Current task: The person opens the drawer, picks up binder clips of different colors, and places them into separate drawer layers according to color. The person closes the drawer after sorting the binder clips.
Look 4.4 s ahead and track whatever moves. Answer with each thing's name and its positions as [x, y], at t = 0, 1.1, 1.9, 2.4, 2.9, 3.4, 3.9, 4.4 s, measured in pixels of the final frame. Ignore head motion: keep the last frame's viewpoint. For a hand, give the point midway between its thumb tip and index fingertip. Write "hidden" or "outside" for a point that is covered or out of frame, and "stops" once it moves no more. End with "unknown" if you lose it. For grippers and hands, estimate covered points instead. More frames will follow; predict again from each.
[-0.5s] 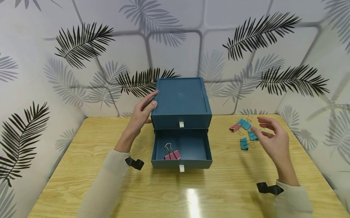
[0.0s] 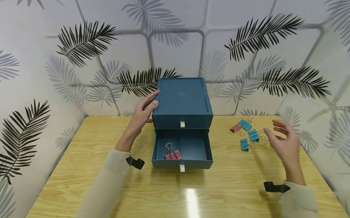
pink binder clip: [273, 141] [273, 141] [271, 140] [271, 140] [276, 137] [273, 134] [269, 135] [265, 134]
right hand: [262, 124] [269, 133] [265, 136] [264, 136] [267, 135] [268, 132] [266, 131] [260, 133]

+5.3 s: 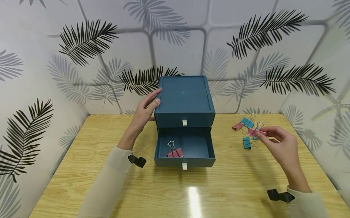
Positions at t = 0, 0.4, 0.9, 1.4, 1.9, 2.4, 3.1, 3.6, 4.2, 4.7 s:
pink binder clip: [255, 133] [248, 132] [240, 133] [230, 134] [218, 138] [207, 139] [193, 140] [186, 142] [183, 144] [183, 144]
right hand: [253, 130] [248, 131] [240, 132] [231, 135] [220, 136] [209, 137] [196, 138] [189, 139] stops

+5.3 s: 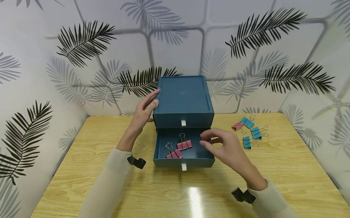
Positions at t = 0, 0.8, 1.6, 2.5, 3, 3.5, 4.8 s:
pink binder clip: [238, 127] [238, 127] [238, 127] [238, 127] [236, 126] [236, 126] [235, 118]
right hand: [200, 139] [218, 129] [231, 124] [237, 118] [235, 120] [234, 123] [232, 116]

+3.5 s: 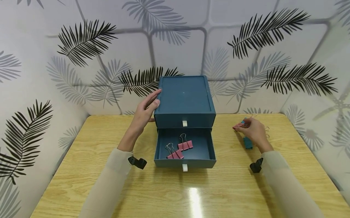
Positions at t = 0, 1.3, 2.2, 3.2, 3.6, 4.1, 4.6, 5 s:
pink binder clip: [238, 127] [237, 119] [237, 126] [231, 130] [229, 132] [223, 136] [211, 142] [204, 146]
right hand: [235, 123] [233, 116] [233, 122] [229, 129] [228, 132] [224, 135] [213, 140] [206, 143]

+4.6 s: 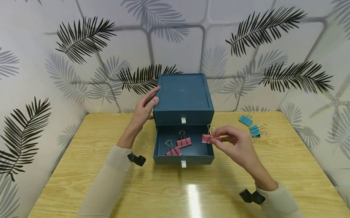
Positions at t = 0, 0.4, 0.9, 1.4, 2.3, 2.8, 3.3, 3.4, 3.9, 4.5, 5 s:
pink binder clip: [209, 139] [203, 142] [196, 147] [194, 149] [198, 150] stops
right hand: [211, 137] [204, 140] [198, 144] [197, 146] [198, 143] [199, 153] [191, 164] [189, 165] [183, 164] [183, 161] [183, 155]

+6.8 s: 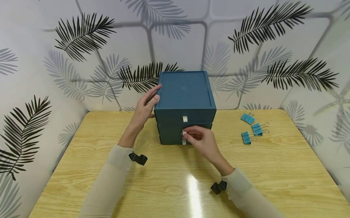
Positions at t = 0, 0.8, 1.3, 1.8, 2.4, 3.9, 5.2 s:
blue drawer with white pull tab: [183, 140] [183, 140] [183, 140] [183, 140] [184, 141] [184, 156] [185, 155]
right hand: [184, 131] [188, 141] [185, 142] [183, 142] [183, 143] [183, 168] [193, 167]

